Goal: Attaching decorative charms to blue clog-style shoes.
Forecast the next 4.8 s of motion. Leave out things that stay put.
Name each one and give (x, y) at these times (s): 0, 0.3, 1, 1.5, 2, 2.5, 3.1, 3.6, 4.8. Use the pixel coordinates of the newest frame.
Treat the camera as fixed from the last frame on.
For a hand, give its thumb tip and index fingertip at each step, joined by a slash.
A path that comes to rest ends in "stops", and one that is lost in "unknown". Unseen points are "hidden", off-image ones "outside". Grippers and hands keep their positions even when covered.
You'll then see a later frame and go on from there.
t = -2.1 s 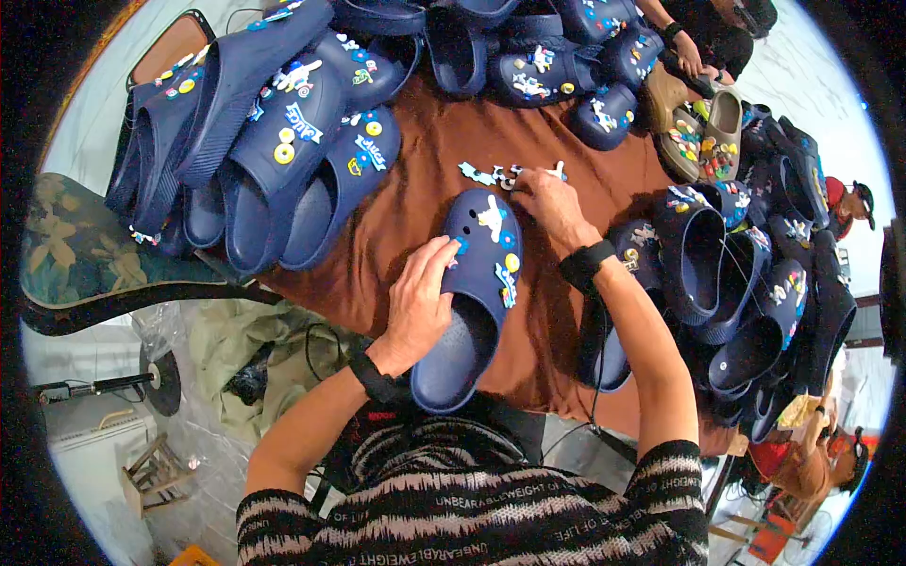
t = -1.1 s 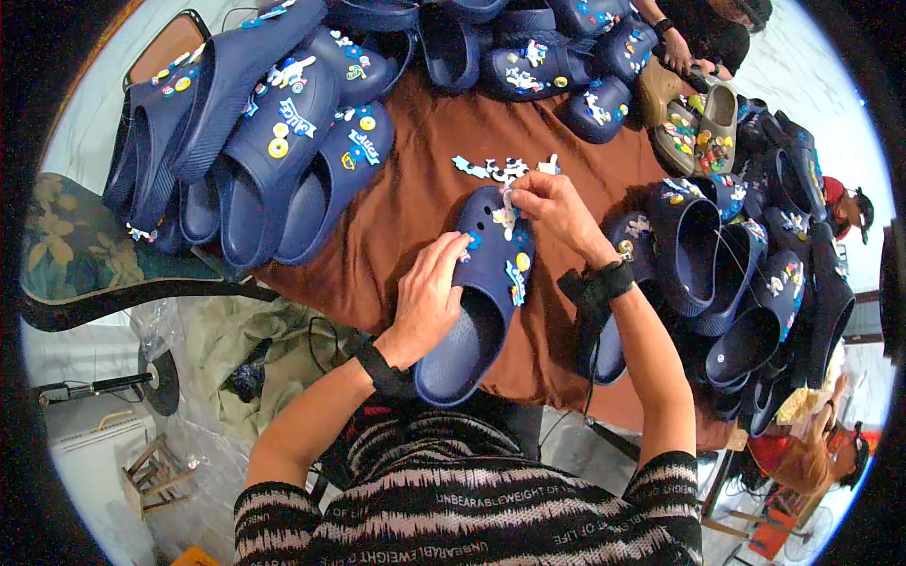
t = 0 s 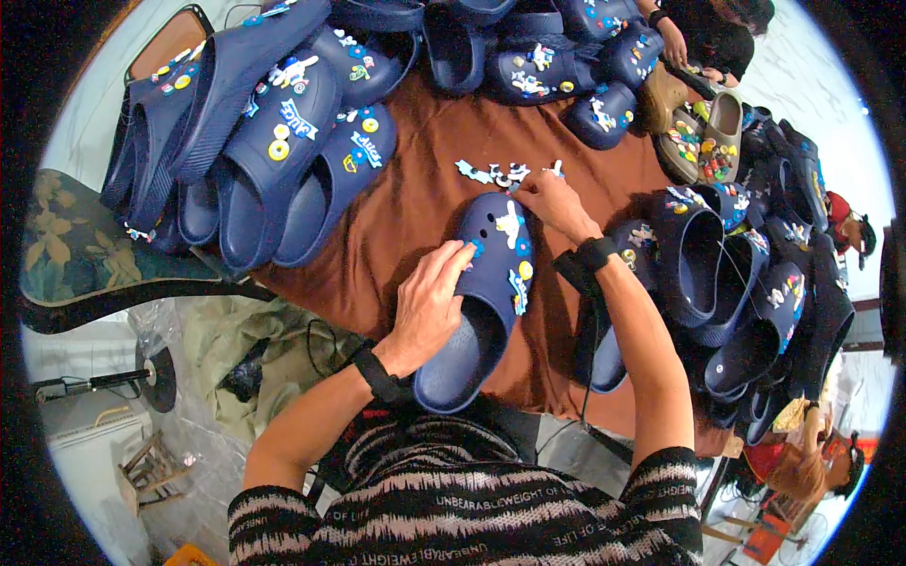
right hand: (515, 194)/(521, 191) (492, 179)/(487, 157) (490, 229)/(490, 226) (487, 231)/(497, 229) (491, 228)/(500, 226) (481, 186)/(478, 168) (482, 180)/(482, 171) (504, 187)/(507, 181) (528, 204)/(540, 204)

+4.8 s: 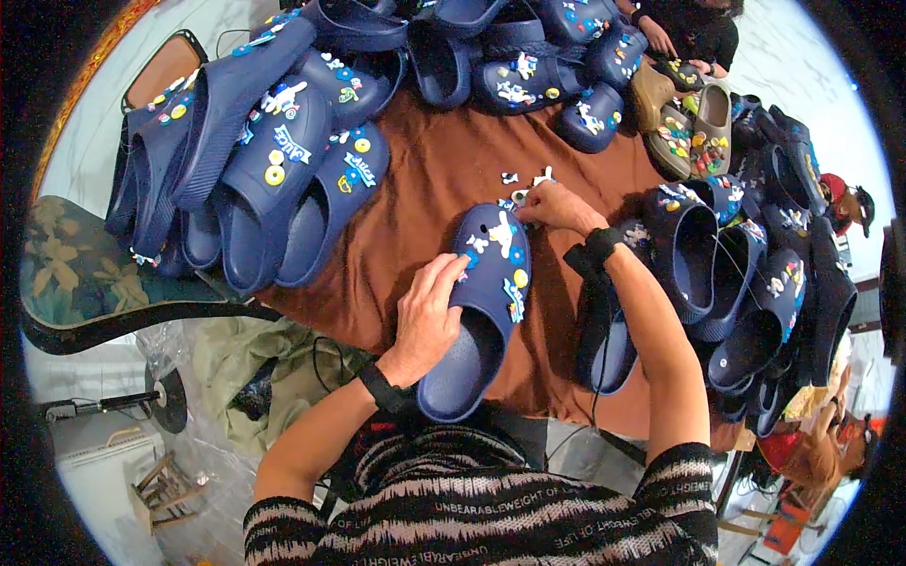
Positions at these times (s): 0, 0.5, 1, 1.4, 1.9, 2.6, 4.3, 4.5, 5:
small yellow and white charm: hidden hidden hidden hidden hidden hidden (478, 231) (478, 225) (473, 212)
white rabbit charm: (544, 178) (544, 178) (544, 178) (544, 178) (544, 178) (525, 190) (539, 183) stops
left hand: (449, 304)/(464, 257) (442, 305)/(462, 259) (445, 304)/(461, 258) (459, 304)/(484, 247) (440, 306)/(480, 270) stops
right hand: (518, 213)/(531, 211) (506, 180)/(505, 170) (510, 179)/(512, 181) (545, 215)/(545, 224) (526, 210)/(523, 198) (529, 193)/(536, 188) (486, 234)/(481, 220) (485, 230)/(483, 222) (477, 217)/(482, 215)

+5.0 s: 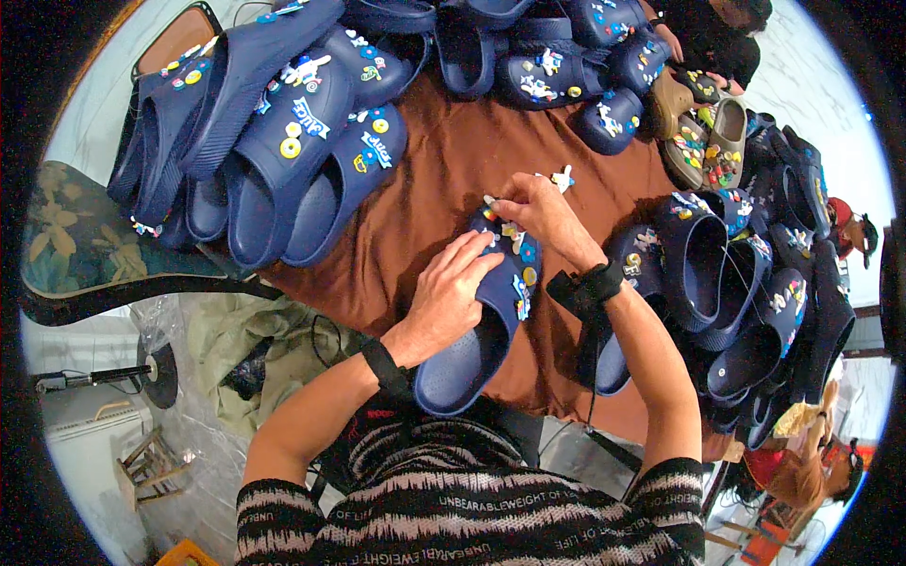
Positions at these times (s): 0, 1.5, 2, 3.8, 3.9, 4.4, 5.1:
small yellow and white charm: (490, 202) (516, 185) (511, 185) hidden hidden (493, 214) (493, 216)
right hand: (494, 208)/(498, 206) (521, 185)/(520, 193) (524, 183)/(519, 186) (499, 221)/(498, 215) (502, 227)/(504, 222) (503, 244)/(503, 238) (525, 224)/(515, 218)

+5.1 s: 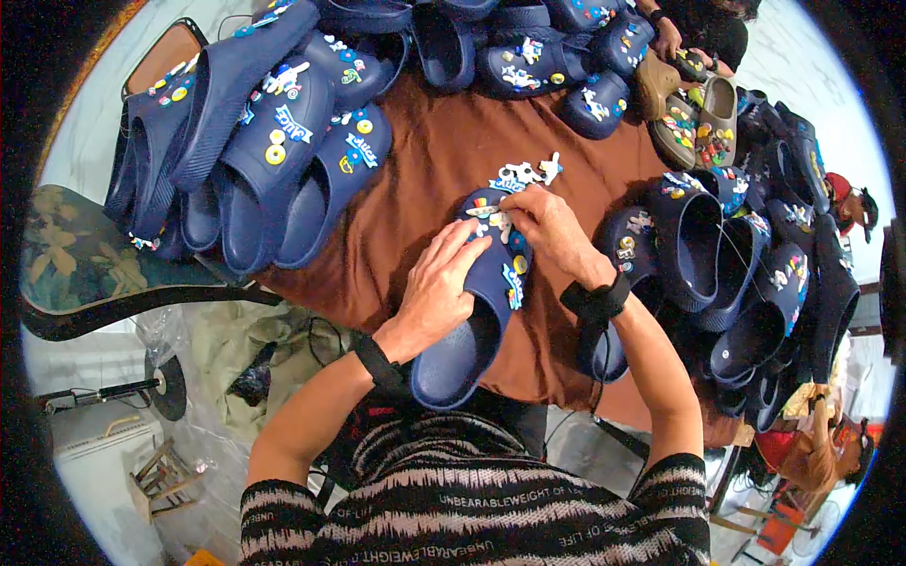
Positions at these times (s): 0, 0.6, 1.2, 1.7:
navy blue clog with charms: (476, 296) (470, 299) (464, 298) (398, 200)
left hand: (457, 281)/(484, 242) (445, 279)/(473, 229) (428, 292)/(428, 250) (365, 192)/(361, 147)
right hand: (514, 213)/(504, 208) (498, 231)/(474, 211) (524, 328)/(515, 316) (507, 363)/(501, 349)

